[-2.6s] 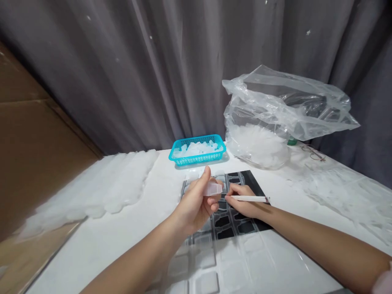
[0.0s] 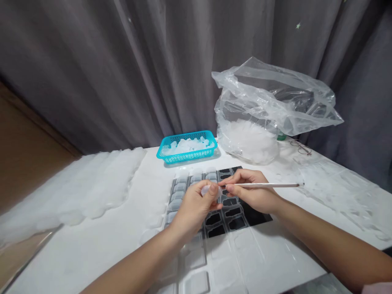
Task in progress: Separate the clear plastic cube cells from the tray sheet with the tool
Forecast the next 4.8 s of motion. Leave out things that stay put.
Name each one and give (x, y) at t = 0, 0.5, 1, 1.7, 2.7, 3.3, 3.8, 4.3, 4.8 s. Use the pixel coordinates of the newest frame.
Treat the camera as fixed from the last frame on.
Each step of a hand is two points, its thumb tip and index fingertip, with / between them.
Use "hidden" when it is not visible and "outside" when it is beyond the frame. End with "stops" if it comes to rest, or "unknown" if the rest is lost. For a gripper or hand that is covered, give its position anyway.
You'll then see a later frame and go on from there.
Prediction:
white craft knife: (263, 185) (262, 191) (260, 178) (260, 177) (235, 173) (233, 176) (236, 183) (235, 184) (250, 175)
clear plastic tray sheet: (203, 238) (203, 238) (203, 238) (203, 238) (203, 238) (203, 230) stops
clear plastic cube cell: (212, 191) (213, 191) (217, 194) (217, 195) hidden hidden (194, 179) (198, 185) (200, 186)
clear plastic cube cell: hidden hidden hidden hidden hidden (188, 159) (210, 173) (214, 177) (218, 181)
left hand: (219, 181)/(219, 195) (219, 181)/(219, 194) (216, 184)/(219, 198) (222, 184)/(220, 201) (216, 186)/(216, 180) (191, 156)/(190, 159) (218, 181)/(206, 168) (221, 189)/(212, 173) (224, 192)/(221, 172)
right hand: (226, 187)/(229, 189) (226, 189)/(228, 191) (228, 180)/(229, 183) (228, 188)/(233, 190) (224, 179)/(225, 183) (223, 182)/(225, 185) (222, 183)/(224, 187) (222, 183)/(224, 187) (230, 169)/(223, 158)

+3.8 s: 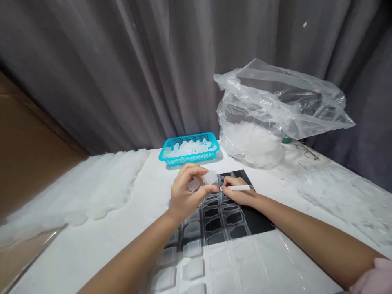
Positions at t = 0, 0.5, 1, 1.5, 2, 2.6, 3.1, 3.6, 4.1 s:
white craft knife: (238, 188) (237, 188) (252, 181) (255, 191) (256, 192) (258, 184) (258, 187) (262, 177) (260, 169)
clear plastic cube cell: (194, 185) (196, 191) (198, 193) hidden hidden hidden hidden (202, 191) (202, 191)
clear plastic cube cell: (209, 178) (213, 184) (217, 187) (221, 187) (217, 181) (225, 187) (221, 186) (216, 179) (217, 179)
left hand: (218, 187)/(206, 173) (221, 196)/(211, 179) (224, 199)/(220, 179) (221, 192)/(227, 188) (221, 191)/(218, 187) (216, 193)/(231, 197) (224, 195)/(222, 184) (216, 184)/(217, 173) (215, 182)/(218, 173)
right hand: (223, 187)/(225, 191) (223, 187)/(225, 191) (231, 174)/(224, 163) (228, 185)/(226, 190) (228, 186)/(228, 191) (234, 176)/(230, 182) (229, 183)/(232, 181) (239, 164)/(233, 167) (234, 173)/(230, 172)

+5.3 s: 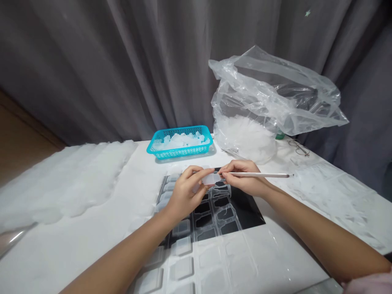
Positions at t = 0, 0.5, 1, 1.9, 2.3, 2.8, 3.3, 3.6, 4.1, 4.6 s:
white craft knife: (254, 175) (254, 169) (256, 167) (248, 173) (225, 158) (222, 162) (221, 164) (220, 166) (223, 168) (231, 168)
left hand: (207, 182)/(214, 171) (206, 183)/(216, 176) (204, 182)/(216, 175) (212, 186)/(217, 179) (197, 160)/(199, 161) (208, 179)/(206, 172) (194, 157)/(193, 161) (188, 155)/(188, 159) (207, 173)/(205, 169) (200, 167)/(202, 163)
right hand: (223, 176)/(222, 178) (224, 170)/(224, 172) (222, 174)/(227, 176) (223, 173)/(222, 173) (213, 169)/(214, 169) (211, 171)/(215, 172) (213, 173)/(215, 173) (211, 174)/(214, 175) (203, 160)/(208, 167) (210, 171)/(216, 164)

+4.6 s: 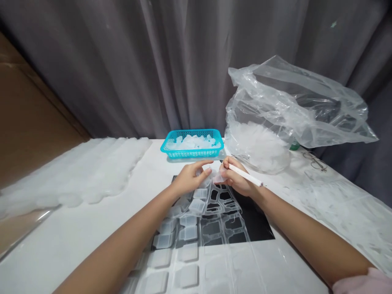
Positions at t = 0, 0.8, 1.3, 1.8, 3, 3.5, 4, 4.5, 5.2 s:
white craft knife: (243, 174) (245, 180) (248, 179) (253, 174) (261, 183) (248, 177) (232, 187) (240, 171) (252, 158)
clear plastic cube cell: (218, 176) (223, 176) (226, 176) (230, 180) (229, 184) (214, 173) hidden hidden hidden
left hand: (211, 169)/(212, 165) (212, 168)/(202, 181) (205, 165)/(199, 177) (195, 158)/(192, 169) (210, 169)/(205, 177) (220, 186)/(217, 166) (196, 165)/(194, 168) (220, 184)/(222, 164) (215, 176)/(215, 166)
right hand: (222, 174)/(227, 168) (218, 182)/(227, 171) (221, 181)/(230, 170) (230, 177)/(236, 168) (226, 189)/(237, 173) (217, 170)/(228, 168) (217, 186)/(223, 179) (219, 165)/(229, 165) (230, 149)/(228, 162)

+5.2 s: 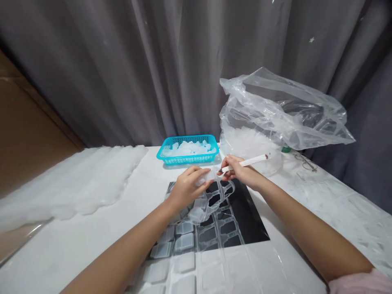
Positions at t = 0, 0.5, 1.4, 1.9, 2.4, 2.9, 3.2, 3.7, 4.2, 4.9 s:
white craft knife: (245, 163) (243, 166) (228, 188) (248, 197) (228, 198) (255, 199) (239, 199) (244, 195) (248, 198) (236, 203)
clear plastic tray sheet: (195, 238) (196, 239) (193, 238) (194, 249) (194, 243) (192, 239) (193, 240) (193, 240) (194, 241) (193, 245)
left hand: (211, 181)/(211, 171) (212, 181)/(212, 173) (203, 175)/(202, 173) (212, 190)/(214, 184) (211, 199)/(209, 198) (208, 185)/(205, 179) (208, 176)/(207, 177) (212, 176)/(208, 176) (216, 180)/(211, 182) (204, 178)/(202, 177)
right hand: (224, 154)/(223, 167) (222, 159)/(221, 172) (213, 176)/(217, 182) (225, 177)/(225, 185) (216, 188)/(223, 189) (235, 176)/(232, 181) (213, 190)/(215, 188) (217, 183)/(219, 193) (221, 182)/(226, 192) (216, 191)/(220, 200)

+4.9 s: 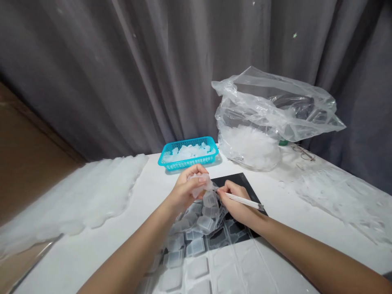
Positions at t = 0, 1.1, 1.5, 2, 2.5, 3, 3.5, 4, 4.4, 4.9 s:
white craft knife: (240, 199) (259, 197) (261, 184) (345, 184) (283, 191) (247, 228) (265, 216) (238, 196) (237, 218) (232, 200)
clear plastic tray sheet: (202, 242) (204, 243) (205, 242) (202, 242) (202, 243) (203, 243) (205, 246) (211, 234) (214, 232) (207, 215)
clear plastic cube cell: (201, 186) (228, 181) (236, 175) hidden hidden hidden hidden hidden hidden hidden
left hand: (206, 178)/(204, 177) (220, 182)/(215, 167) (225, 192)/(221, 201) (219, 196)/(215, 199) (217, 197)/(215, 199) (182, 136)/(179, 143) (199, 194)/(196, 187) (180, 181)/(171, 169) (183, 189)/(181, 178) (178, 179)/(183, 177)
right hand: (219, 190)/(224, 198) (224, 185)/(237, 183) (232, 170)/(245, 171) (326, 174)/(345, 177) (258, 181)/(266, 176) (226, 219)/(235, 210) (236, 207)/(246, 199) (225, 185)/(232, 181) (228, 202)/(231, 199) (227, 186)/(222, 184)

